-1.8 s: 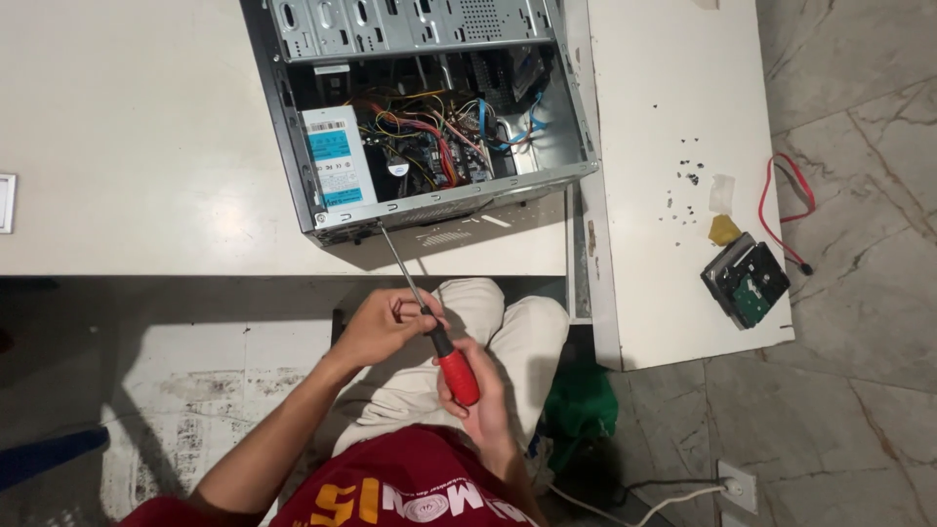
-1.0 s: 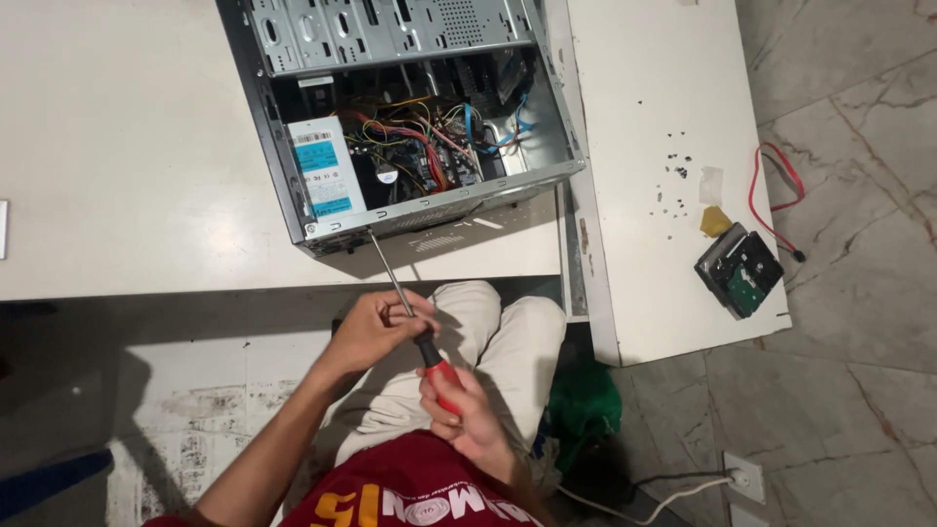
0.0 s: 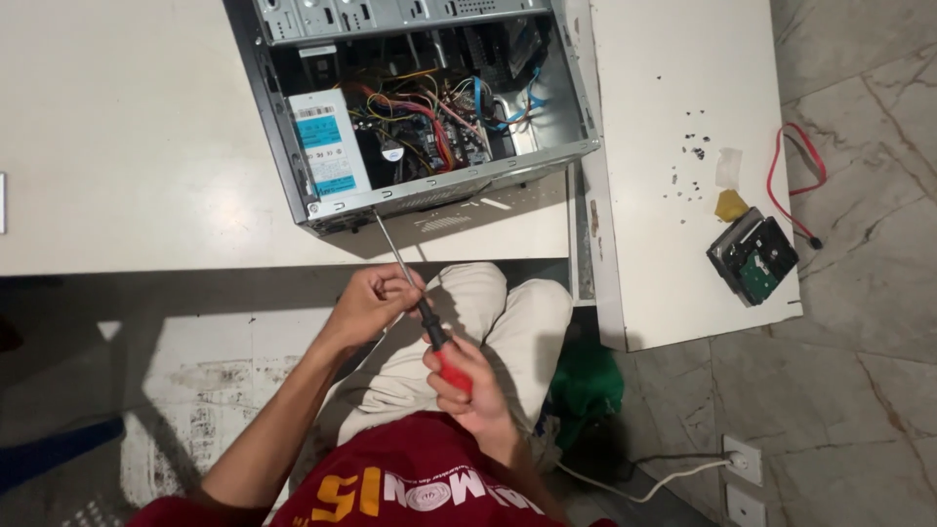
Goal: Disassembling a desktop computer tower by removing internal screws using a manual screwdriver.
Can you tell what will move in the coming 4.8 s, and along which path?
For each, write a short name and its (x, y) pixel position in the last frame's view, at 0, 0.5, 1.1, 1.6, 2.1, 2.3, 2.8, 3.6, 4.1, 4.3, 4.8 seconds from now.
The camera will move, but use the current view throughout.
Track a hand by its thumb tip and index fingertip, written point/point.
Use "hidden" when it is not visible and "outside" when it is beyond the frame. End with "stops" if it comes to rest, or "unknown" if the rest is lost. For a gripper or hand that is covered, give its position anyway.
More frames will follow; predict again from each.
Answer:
red and black handled screwdriver: (429, 318) (435, 315) (430, 315) (428, 319) (402, 308) (402, 308) (399, 310) (386, 319) (375, 328) (374, 335) (378, 336)
left hand: (418, 306)/(428, 289) (432, 294)/(428, 281) (432, 294)/(428, 274) (426, 290)/(428, 278) (382, 268)/(395, 269) (381, 268)/(394, 270) (379, 267)/(394, 270) (364, 270)/(393, 269) (353, 277)/(384, 291) (351, 279)/(386, 296) (358, 291)/(396, 322)
right hand: (446, 351)/(431, 340) (441, 352)/(439, 332) (436, 345)/(429, 337) (456, 330)/(426, 340) (417, 336)/(411, 318) (417, 336)/(411, 318) (417, 336)/(408, 321) (413, 324)/(399, 356) (377, 372)/(378, 365) (374, 376)/(375, 384) (386, 371)/(375, 372)

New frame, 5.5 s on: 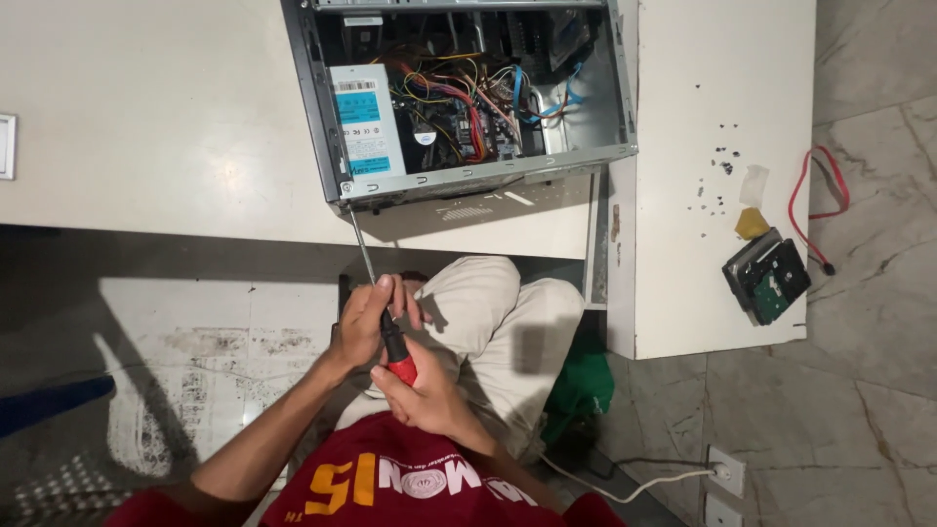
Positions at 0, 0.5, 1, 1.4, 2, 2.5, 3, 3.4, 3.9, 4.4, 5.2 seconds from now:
left hand: (383, 277)/(397, 317) (387, 271)/(399, 316) (375, 265)/(395, 298) (364, 259)/(395, 277) (364, 238)/(364, 250) (390, 300)/(400, 290) (384, 332)/(409, 319) (375, 338)/(398, 320) (379, 340)/(395, 310) (381, 343)/(393, 319) (389, 337)/(400, 315)
right hand: (377, 374)/(382, 372) (398, 363)/(394, 350) (404, 350)/(385, 374) (385, 357)/(385, 369) (414, 357)/(385, 357) (384, 391)/(397, 349) (406, 383)/(390, 359) (402, 380)/(370, 381) (401, 377)/(377, 348) (405, 367)/(376, 366) (407, 356)/(397, 345)

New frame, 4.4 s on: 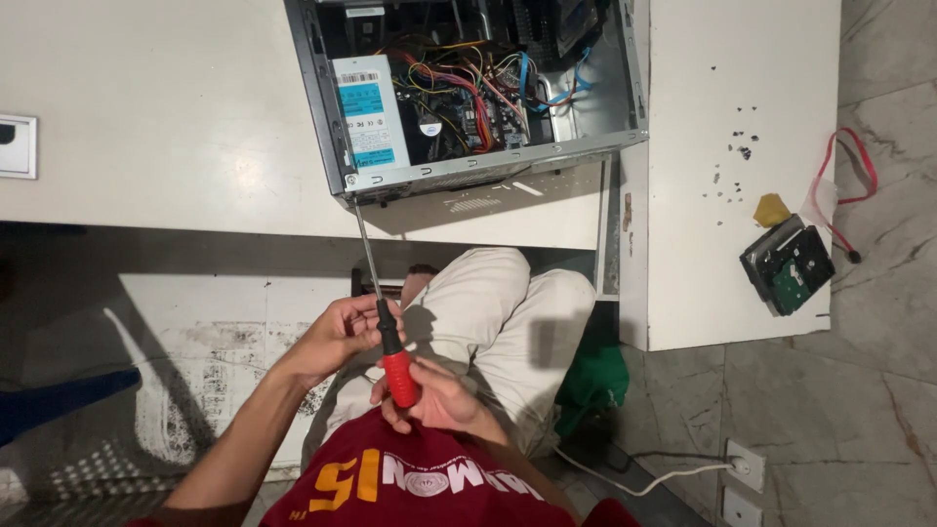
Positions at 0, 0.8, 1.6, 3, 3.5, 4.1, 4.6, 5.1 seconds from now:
red and black handled screwdriver: (387, 319) (395, 320) (399, 314) (494, 312) (499, 299) (514, 295) (676, 286) (715, 273)
left hand: (387, 337)/(399, 312) (395, 330)/(406, 308) (384, 259)/(395, 247) (421, 284)/(427, 277) (461, 313)/(466, 307) (464, 319)/(477, 305) (464, 332)/(485, 307) (459, 328)/(479, 309)
right hand: (412, 360)/(382, 359) (414, 349)/(404, 338) (429, 337)/(396, 341) (464, 331)/(456, 335) (472, 312)/(468, 312) (480, 305)/(483, 303) (637, 289)/(645, 291) (686, 282)/(699, 289)

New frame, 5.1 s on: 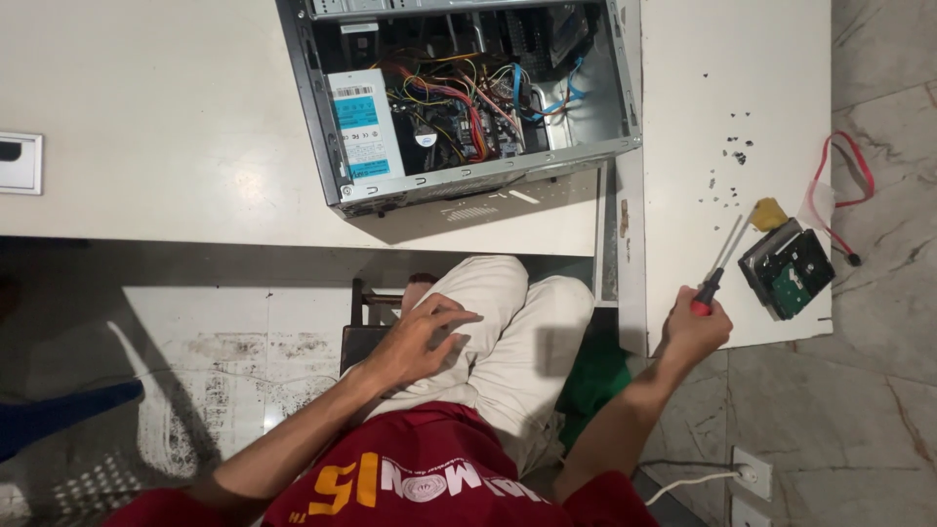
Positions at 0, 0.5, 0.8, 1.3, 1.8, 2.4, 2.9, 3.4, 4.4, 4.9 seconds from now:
red and black handled screwdriver: (713, 278) (723, 276) (671, 295) (423, 306) (401, 299) (401, 300) (386, 317) (378, 319) (384, 319) (375, 319)
left hand: (457, 338)/(476, 318) (455, 339)/(474, 320) (423, 285)/(437, 275) (333, 194)/(334, 158) (332, 203)/(342, 170) (332, 205)/(342, 175) (332, 200)/(340, 175) (320, 212)/(308, 199) (457, 200)/(454, 170) (367, 275)/(358, 258)
right hand: (685, 288)/(698, 295) (694, 285)/(708, 288) (644, 298)/(641, 303) (428, 326)/(425, 317) (405, 318)/(408, 307) (409, 319)/(410, 310) (399, 321)/(378, 336) (385, 329)/(368, 337) (401, 329)/(377, 352) (387, 331)/(373, 352)

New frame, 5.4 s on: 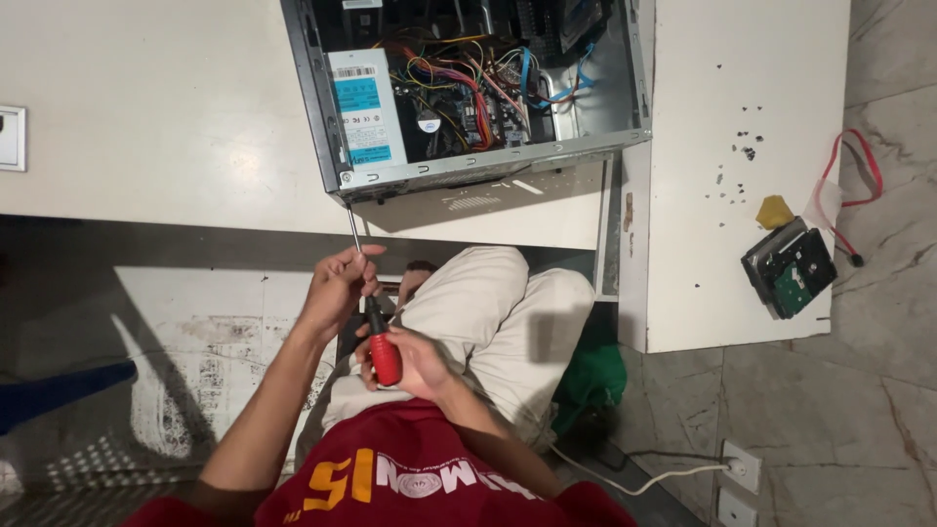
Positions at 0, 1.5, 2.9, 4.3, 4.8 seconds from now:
left hand: (362, 255)/(379, 246) (347, 233)/(351, 241) (370, 255)/(389, 258) (375, 279)/(396, 266) (386, 283)/(398, 275)
right hand: (387, 329)/(359, 328) (377, 345)/(361, 329) (373, 355)/(378, 319) (391, 332)/(373, 317) (388, 344)/(381, 299)

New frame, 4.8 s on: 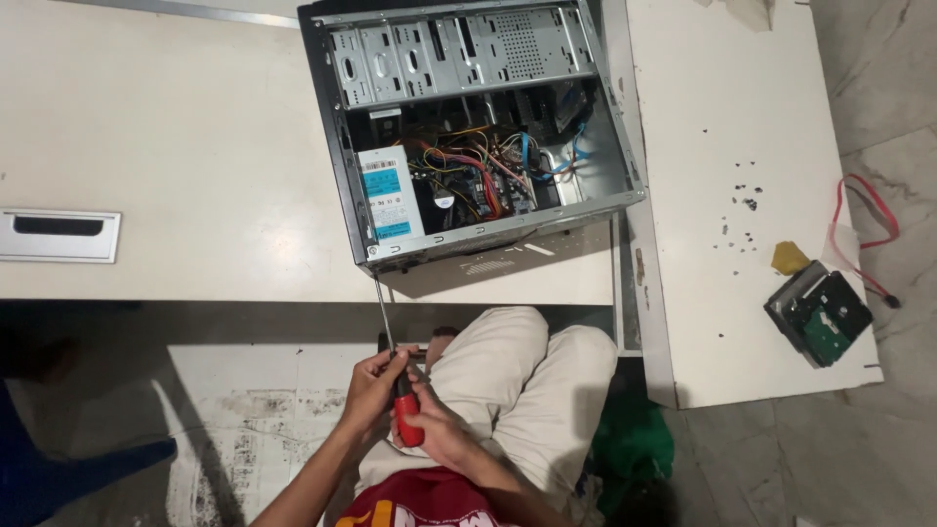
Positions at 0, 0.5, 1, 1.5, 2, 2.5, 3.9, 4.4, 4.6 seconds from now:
red and black handled screwdriver: (398, 373) (398, 370) (403, 372) (407, 379) (403, 378) (405, 376) (413, 377) (443, 385) (456, 380)
small dark screw: hidden hidden hidden hidden hidden hidden (381, 291) (374, 312) (386, 317)
left hand: (405, 357)/(417, 349) (398, 353)/(413, 343) (403, 355)/(419, 345) (406, 357)/(421, 348) (407, 363)/(414, 346) (401, 351)/(411, 335) (377, 288)/(383, 287) (371, 292)/(385, 294) (388, 311)/(405, 307)
right hand: (411, 418)/(403, 373) (398, 432)/(396, 382) (414, 432)/(401, 385) (412, 434)/(397, 403) (410, 427)/(413, 388) (404, 423)/(413, 382) (413, 415)/(422, 384) (468, 424)/(463, 398) (477, 415)/(472, 387)

